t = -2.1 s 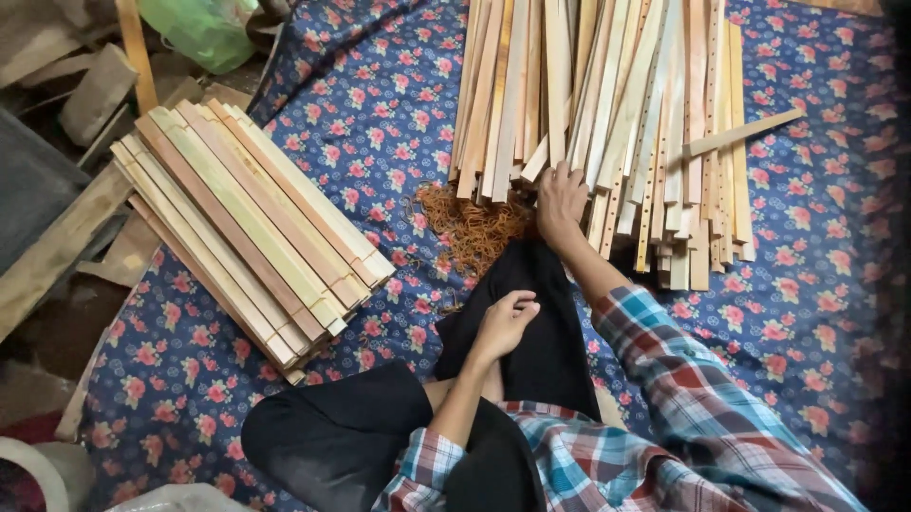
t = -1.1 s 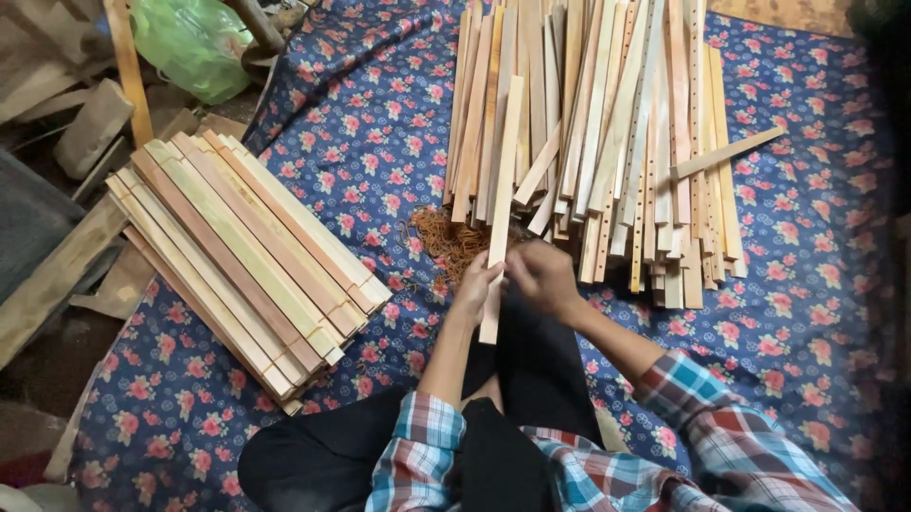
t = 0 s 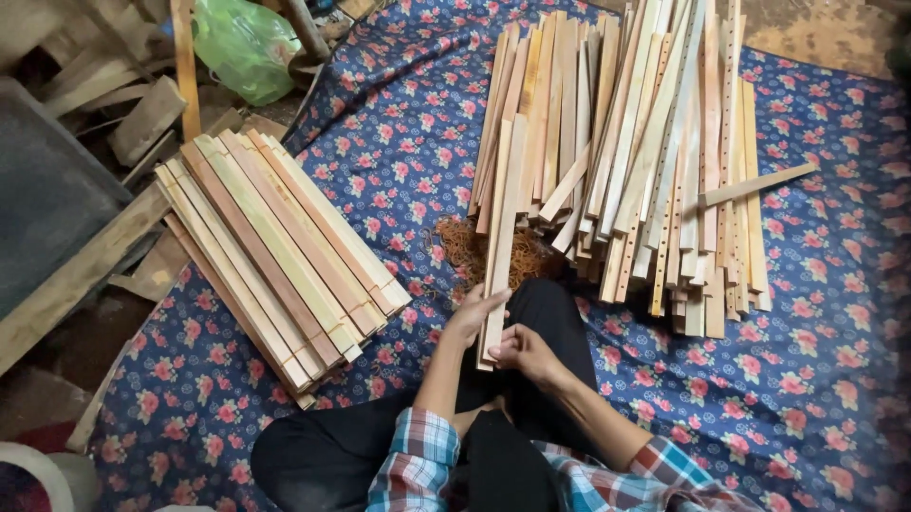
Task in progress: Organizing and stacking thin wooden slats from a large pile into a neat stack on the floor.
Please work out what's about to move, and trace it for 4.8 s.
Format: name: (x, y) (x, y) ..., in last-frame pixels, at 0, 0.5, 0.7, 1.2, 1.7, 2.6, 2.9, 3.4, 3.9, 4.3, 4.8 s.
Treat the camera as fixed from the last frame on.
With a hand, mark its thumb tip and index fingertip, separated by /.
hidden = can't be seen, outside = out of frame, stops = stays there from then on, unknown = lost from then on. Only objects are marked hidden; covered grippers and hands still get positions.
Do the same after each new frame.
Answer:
pale wooden slat: (495, 239) (484, 252) (472, 279) (414, 374) (409, 387) (409, 384) (411, 382) (402, 380) (381, 409) stops
light brown wooden slat: (505, 239) (489, 253) (475, 282) (413, 383) (408, 394) (406, 390) (407, 388) (398, 382) (375, 410) (379, 416) (377, 420)
left hand: (509, 292)/(498, 287) (467, 335)/(462, 310) (425, 392)/(426, 353) (368, 495)/(370, 453) (462, 341)/(437, 306) (453, 333)/(440, 305) (469, 331)/(443, 302) (455, 291)/(451, 284) (437, 316)/(438, 307) (437, 323)/(440, 314) (436, 324)/(438, 312)
right hand: (490, 350)/(499, 341) (520, 238)/(520, 242) (544, 193)/(533, 191) (475, 263)/(470, 250) (469, 278)/(475, 256) (467, 280)/(473, 262) (468, 277)/(475, 264) (504, 255)/(455, 254) (448, 312)/(458, 310) (459, 312)/(462, 306) (468, 293)/(468, 291)

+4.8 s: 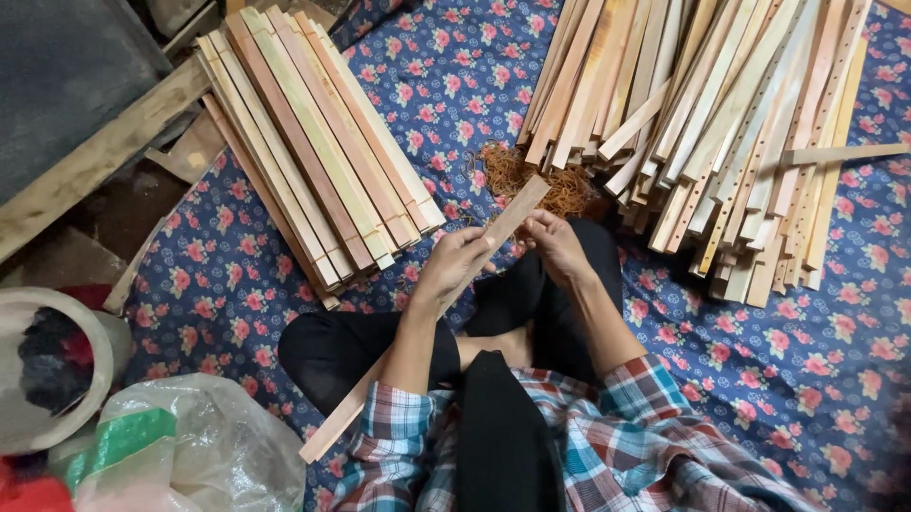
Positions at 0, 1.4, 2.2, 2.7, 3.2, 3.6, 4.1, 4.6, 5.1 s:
pale wooden slat: (424, 319) (425, 321) (443, 316) (405, 326) (391, 328) (435, 317) (418, 326) (359, 364) (279, 168)
light brown wooden slat: (424, 319) (425, 321) (443, 316) (405, 326) (391, 328) (435, 317) (418, 326) (359, 364) (279, 168)
orange rubber band: (517, 236) (530, 218) (520, 235) (539, 221) (514, 232) (530, 231) (522, 239) (503, 279) (501, 291)
left hand: (489, 242)/(490, 233) (486, 244)/(489, 235) (492, 238)/(498, 234) (493, 268)/(498, 259) (483, 245)/(485, 233) (505, 260)/(502, 236) (493, 277)/(492, 247) (467, 307)/(460, 314) (464, 269)/(461, 274)
right hand: (524, 220)/(523, 218) (549, 214)/(544, 189) (541, 218)/(521, 215) (542, 222)/(534, 202) (528, 273)/(518, 275) (568, 248)/(568, 212) (587, 213)/(559, 207) (523, 262)/(517, 256) (508, 311)/(499, 300)

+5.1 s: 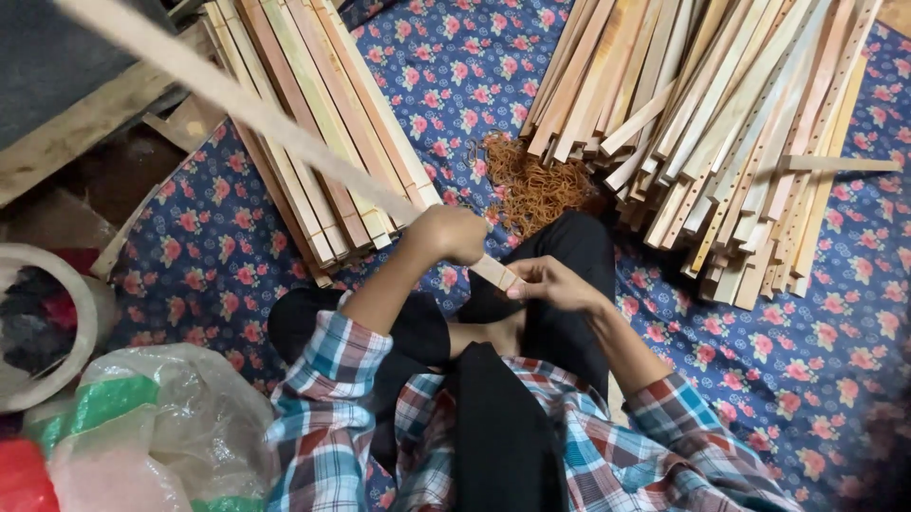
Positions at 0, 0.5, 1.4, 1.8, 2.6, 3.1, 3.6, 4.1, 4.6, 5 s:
pale wooden slat: (285, 135) (469, 110) (475, 133) (480, 134) (491, 152) (455, 250) (441, 260) (432, 284) (431, 301) (433, 303)
light brown wooden slat: (285, 135) (472, 110) (478, 133) (483, 134) (491, 152) (455, 250) (441, 260) (432, 284) (431, 301) (433, 303)
orange rubber band: (501, 277) (497, 277) (489, 277) (488, 275) (398, 330) (338, 368) (333, 367) (332, 383) (340, 408) (339, 415)
orange rubber band: hidden hidden hidden hidden hidden hidden hidden hidden (542, 193) (530, 217)
left hand: (465, 253)/(462, 258) (508, 129)/(491, 140) (511, 150)/(494, 163) (516, 154)/(497, 167) (443, 252)/(415, 229) (409, 312)/(400, 285) (547, 162)/(535, 177) (531, 193)/(524, 198) (516, 193)/(514, 204) (520, 194)/(518, 210)
right hand: (507, 297)/(499, 287) (497, 274)/(495, 267) (484, 268)/(471, 268) (476, 299)/(471, 282) (624, 91)/(630, 51) (580, 134)/(589, 94) (556, 139)/(568, 105) (541, 191)/(544, 192) (544, 189)/(546, 194) (538, 208)/(534, 217)

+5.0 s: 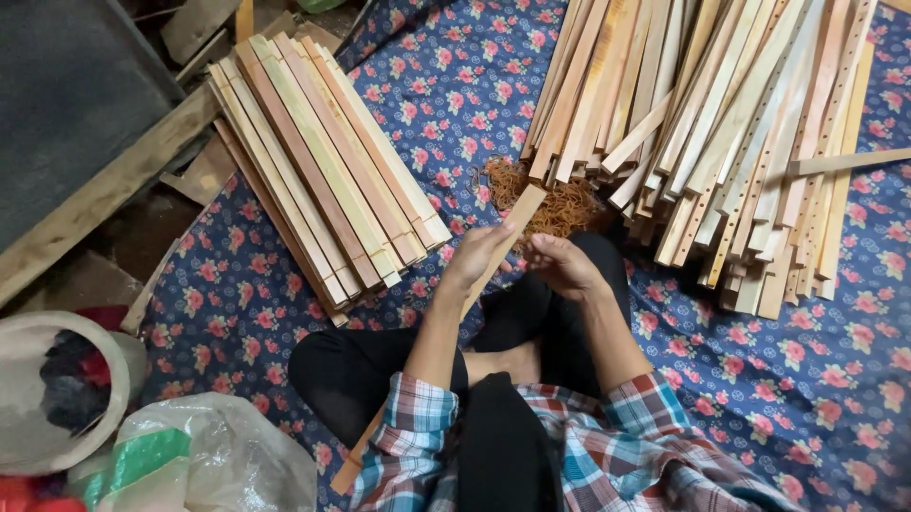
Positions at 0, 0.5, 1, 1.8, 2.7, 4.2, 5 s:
pale wooden slat: (438, 338) (436, 346) (438, 355) (408, 357) (337, 335) (431, 184) (344, 200)
light brown wooden slat: (438, 338) (436, 344) (438, 353) (410, 356) (340, 332) (436, 179) (351, 196)
orange rubber band: (354, 459) (349, 465) (342, 467) (325, 481) (183, 355) hidden hidden
orange rubber band: (525, 245) (535, 245) (545, 232) (500, 274) (513, 308) (496, 324) (418, 306)
left hand: (512, 225)/(514, 238) (511, 231)/(512, 244) (524, 255)/(525, 255) (480, 234)/(479, 232) (494, 308)/(500, 299) (489, 266)/(463, 229) (403, 275)/(375, 253)
right hand: (532, 236)/(530, 245) (564, 218)/(564, 234) (547, 230)/(539, 202) (515, 319)/(517, 328) (519, 304)/(512, 290) (479, 322)/(477, 327) (399, 288)/(402, 275)

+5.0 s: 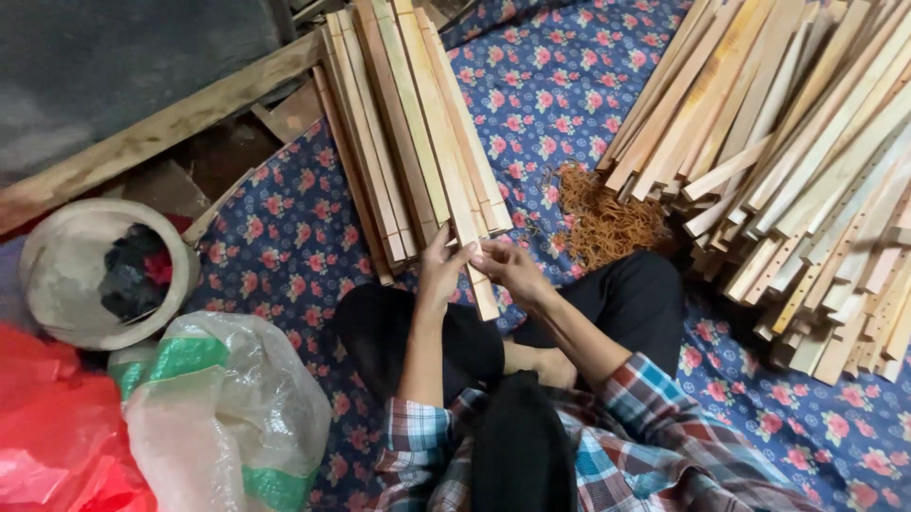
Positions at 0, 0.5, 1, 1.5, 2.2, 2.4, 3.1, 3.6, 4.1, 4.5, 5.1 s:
pale wooden slat: (447, 159) (383, 137) (383, 118) (400, 115) stops
light brown wooden slat: (447, 159) (388, 139) (387, 121) (397, 119) hidden hidden hidden hidden hidden hidden hidden
pale yellowish wooden slat: (874, 137) (874, 137) (874, 137) (874, 137) (874, 137) (884, 129) (656, 223) (610, 238) (604, 240) (611, 230) (621, 237)
beige wooden slat: outside outside outside outside outside outside outside outside (876, 223) (686, 219) (627, 237)
orange rubber band: (481, 282) (417, 230) hidden hidden hidden hidden hidden hidden hidden hidden hidden
left hand: (476, 247)/(452, 221) (401, 200)/(391, 187) (412, 199)/(399, 184) (432, 214)/(413, 192) (588, 294)/(591, 292) (607, 298)/(613, 295) (629, 262)/(634, 240) (592, 270)/(598, 252) (584, 263)/(586, 259) (597, 236)/(595, 244) (618, 252)/(605, 248)
right hand: (470, 258)/(472, 248) (407, 212)/(413, 208) (425, 212)/(419, 209) (439, 223)/(433, 210) (763, 209)/(808, 206) (763, 208)/(799, 212) (604, 321)/(608, 327) outside/(895, 230) (666, 287)/(682, 276) (555, 326)/(567, 310) (565, 324)/(568, 325)

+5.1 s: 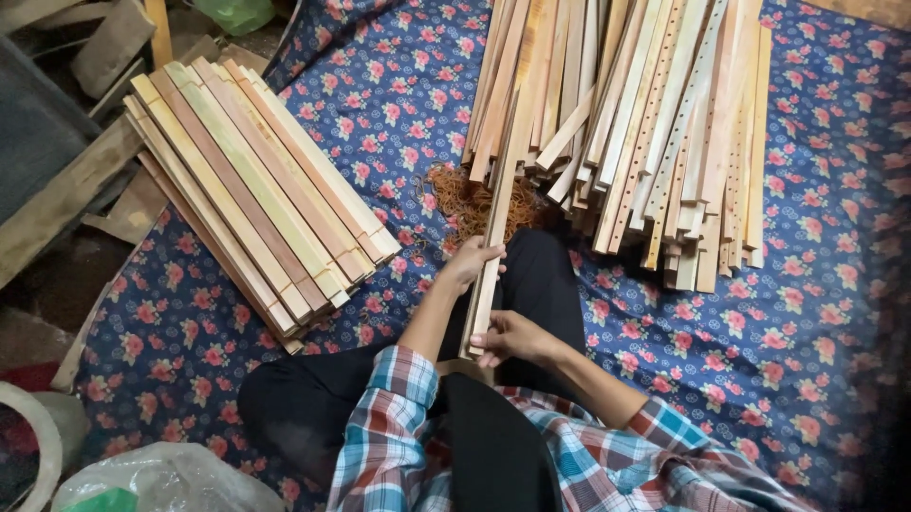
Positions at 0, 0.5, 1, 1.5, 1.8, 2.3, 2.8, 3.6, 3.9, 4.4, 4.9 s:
pale yellowish wooden slat: (490, 239) (479, 239) (402, 339) (404, 366) (407, 365) (406, 365) (402, 362) (395, 367) (393, 369) (401, 375) (381, 368)
beige wooden slat: (497, 235) (488, 239) (407, 343) (409, 369) (410, 369) (409, 369) (402, 364) (393, 367) (391, 371) (397, 379) (377, 373)
left hand: (502, 245)/(493, 243) (483, 272)/(470, 260) (423, 363)/(393, 346) (459, 308)/(449, 280) (467, 312)/(454, 283) (466, 311)/(454, 284) (481, 259)/(479, 263) (471, 257)/(470, 261) (463, 258)/(463, 263) (481, 274)/(481, 273) (437, 253)/(431, 234)
right hand: (470, 340)/(475, 337) (528, 167)/(528, 173) (463, 240)/(464, 238) (483, 259)/(486, 242) (502, 236)/(510, 208) (499, 236)/(508, 210) (493, 220)/(494, 203) (480, 255)/(481, 252) (510, 245)/(503, 231) (481, 251)/(478, 216) (557, 283)/(557, 299)

